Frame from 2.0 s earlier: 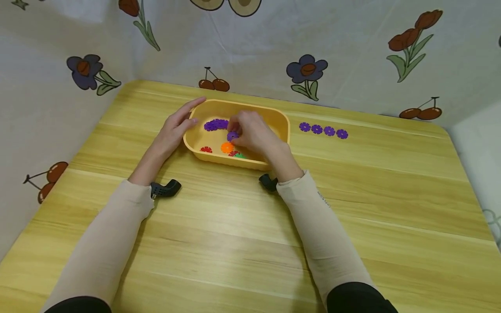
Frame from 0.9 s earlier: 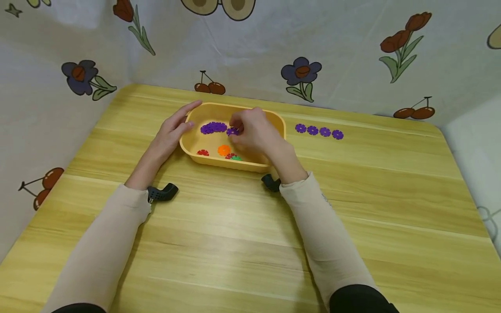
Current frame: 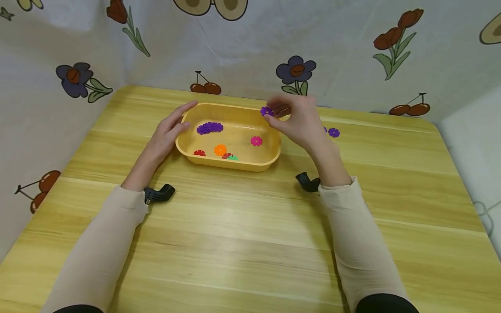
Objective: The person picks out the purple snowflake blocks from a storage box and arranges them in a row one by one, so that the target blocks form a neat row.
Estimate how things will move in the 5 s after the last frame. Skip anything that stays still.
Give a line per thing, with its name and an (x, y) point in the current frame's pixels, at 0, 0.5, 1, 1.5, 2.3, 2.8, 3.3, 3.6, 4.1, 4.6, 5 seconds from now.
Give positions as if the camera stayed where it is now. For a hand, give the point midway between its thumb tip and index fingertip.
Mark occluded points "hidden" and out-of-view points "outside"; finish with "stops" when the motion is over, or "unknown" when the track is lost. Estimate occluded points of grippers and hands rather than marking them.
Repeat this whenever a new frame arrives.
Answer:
purple snowflake block: (267, 111) (306, 111) (339, 117) (349, 131) stops
right hand: (270, 112) (308, 110) (341, 116) (352, 129) (347, 117) (322, 106) (293, 102) (274, 103) (242, 106) (218, 123) (215, 129)

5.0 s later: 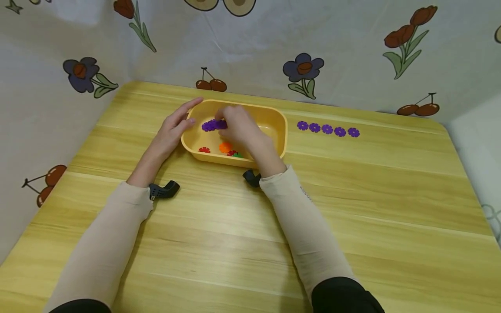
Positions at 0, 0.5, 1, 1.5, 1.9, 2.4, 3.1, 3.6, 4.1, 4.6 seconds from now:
purple snowflake block: (222, 124) (223, 130) (222, 127) (227, 121) (240, 111) (279, 108) (324, 114) (364, 120) (369, 132) (368, 135)
right hand: (220, 127) (223, 132) (221, 129) (225, 123) (237, 113) (277, 108) (323, 115) (362, 120) (369, 130) (368, 122)

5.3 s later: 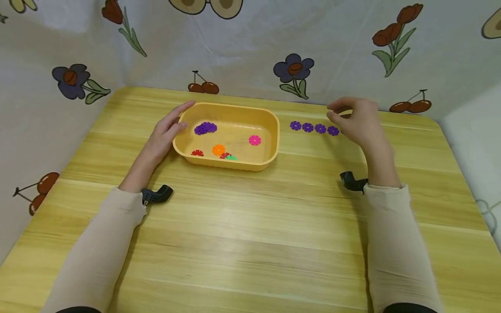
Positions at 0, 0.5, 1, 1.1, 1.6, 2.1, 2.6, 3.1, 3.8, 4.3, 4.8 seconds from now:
right hand: (332, 110) (305, 106) (276, 104) (271, 104) (241, 106) (225, 116) (212, 121) (210, 134) (213, 133) stops

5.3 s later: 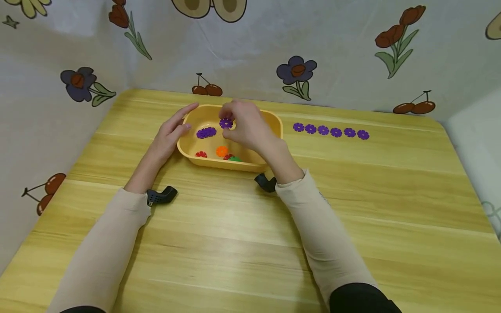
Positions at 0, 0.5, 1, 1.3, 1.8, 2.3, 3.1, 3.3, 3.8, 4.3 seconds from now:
purple snowflake block: (226, 123) (247, 118) (279, 109) (297, 108) (337, 110) (372, 116) (377, 131) (375, 134) stops
right hand: (225, 126) (246, 121) (279, 110) (298, 108) (337, 110) (373, 113) (379, 130) (379, 131) (371, 119) (343, 111)

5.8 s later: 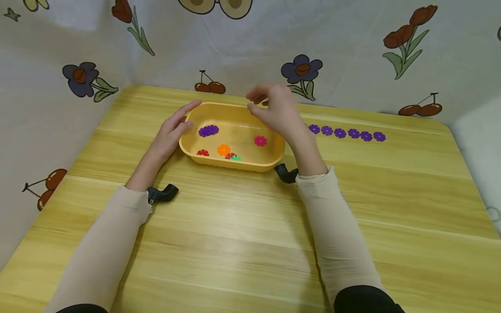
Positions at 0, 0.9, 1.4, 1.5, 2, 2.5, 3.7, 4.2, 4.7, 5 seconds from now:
purple snowflake block: (214, 130) (212, 130) (211, 131) (212, 132) (212, 136) (213, 132) (241, 114) (253, 111) (281, 113) (289, 113)
right hand: (251, 101) (209, 121) (212, 134) (212, 135) (213, 138) (213, 133) (241, 115) (253, 112) (281, 113) (291, 113)

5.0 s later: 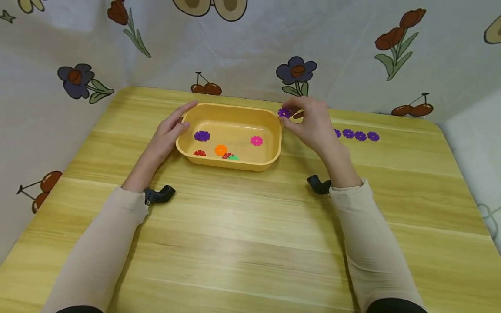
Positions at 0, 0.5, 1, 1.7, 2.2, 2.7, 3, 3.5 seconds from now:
purple snowflake block: (284, 113) (323, 118) (358, 120) (387, 134) (386, 140) stops
right hand: (286, 114) (324, 118) (361, 119) (391, 132) (392, 128) (358, 115) (340, 111) (304, 105)

